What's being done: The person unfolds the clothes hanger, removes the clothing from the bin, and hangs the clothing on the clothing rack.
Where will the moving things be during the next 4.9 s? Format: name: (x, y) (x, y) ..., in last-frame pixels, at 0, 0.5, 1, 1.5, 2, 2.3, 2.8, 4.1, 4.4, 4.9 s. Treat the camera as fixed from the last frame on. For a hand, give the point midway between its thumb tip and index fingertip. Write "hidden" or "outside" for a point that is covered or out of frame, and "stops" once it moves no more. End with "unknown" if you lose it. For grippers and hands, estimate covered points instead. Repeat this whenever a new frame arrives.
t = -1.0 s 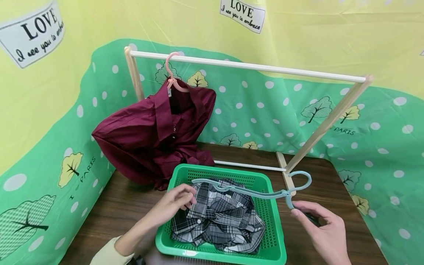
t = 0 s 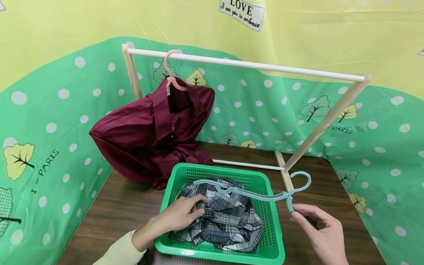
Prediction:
light blue folding hanger: (286, 195) (285, 195) (277, 198) (252, 199) (236, 199) (237, 198) (238, 199) (229, 198) (223, 190) (217, 179)
left hand: (213, 209) (200, 198) (201, 185) (222, 191) (230, 200) (234, 202) (229, 195) (226, 200) (221, 193) (216, 184)
right hand: (301, 210) (299, 210) (293, 212) (270, 212) (253, 210) (253, 210) (254, 211) (263, 208) (293, 198) (289, 200)

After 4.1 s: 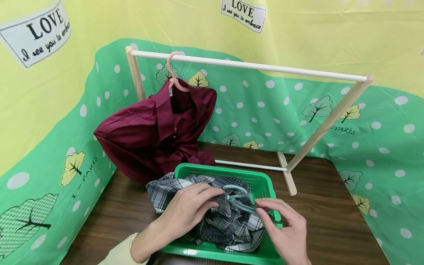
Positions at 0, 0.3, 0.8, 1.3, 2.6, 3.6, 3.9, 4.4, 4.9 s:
light blue folding hanger: (231, 198) (225, 190) (219, 179) (212, 167) (211, 166) (212, 176) (212, 174) stops
left hand: (228, 200) (223, 193) (219, 183) (213, 173) (212, 173) (212, 181) (212, 180) (213, 179) (214, 177)
right hand: (265, 208) (295, 198) (292, 200) (258, 218) (251, 227) (307, 206) (310, 206) (307, 207) (305, 209)

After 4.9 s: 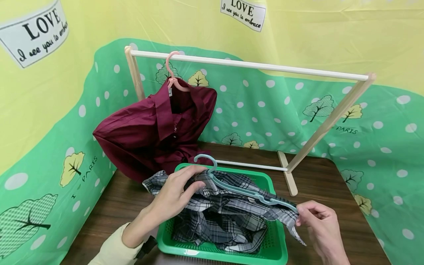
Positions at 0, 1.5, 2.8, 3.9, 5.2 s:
light blue folding hanger: (210, 172) (209, 172) (213, 183) (207, 179) (218, 187)
left hand: (213, 177) (214, 175) (217, 186) (213, 183) (222, 191)
right hand: (305, 210) (306, 207) (301, 211) (289, 214) (267, 201)

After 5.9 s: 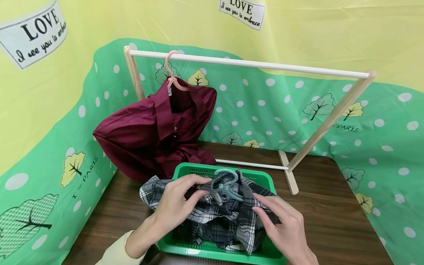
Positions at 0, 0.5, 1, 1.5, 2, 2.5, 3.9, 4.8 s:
light blue folding hanger: (223, 188) (236, 181) (235, 189) (235, 189) (236, 187) (237, 187) (235, 186) (233, 191)
left hand: (216, 188) (214, 192) (220, 190) (222, 192) (223, 200) (225, 199) (221, 202) (217, 201)
right hand: (262, 203) (270, 200) (268, 204) (257, 200) (258, 201) (258, 199) (256, 207) (283, 209)

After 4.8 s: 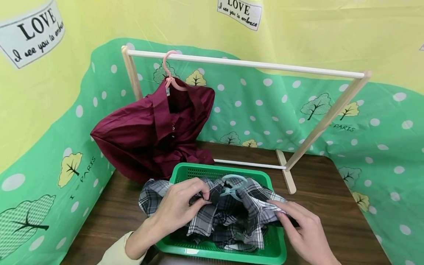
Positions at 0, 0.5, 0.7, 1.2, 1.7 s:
light blue folding hanger: (231, 191) (242, 182) (254, 175) (293, 153) (322, 128)
black and gray plaid shirt: (224, 211) (228, 209) (233, 206) (254, 193) (269, 184)
left hand: (215, 201) (213, 196) (201, 194) (175, 197) (174, 207)
right hand: (280, 208) (294, 204) (306, 200) (350, 187) (374, 171)

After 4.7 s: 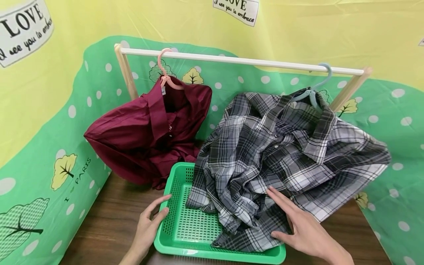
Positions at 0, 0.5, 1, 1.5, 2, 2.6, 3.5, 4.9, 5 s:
black and gray plaid shirt: (277, 163) (275, 162) (275, 161) (276, 159) (275, 158) (284, 152) (283, 152) (280, 149) (280, 150)
right hand: (276, 215) (275, 204) (278, 195) (283, 190) (298, 183) (315, 177) (320, 179) (278, 200) (279, 201)

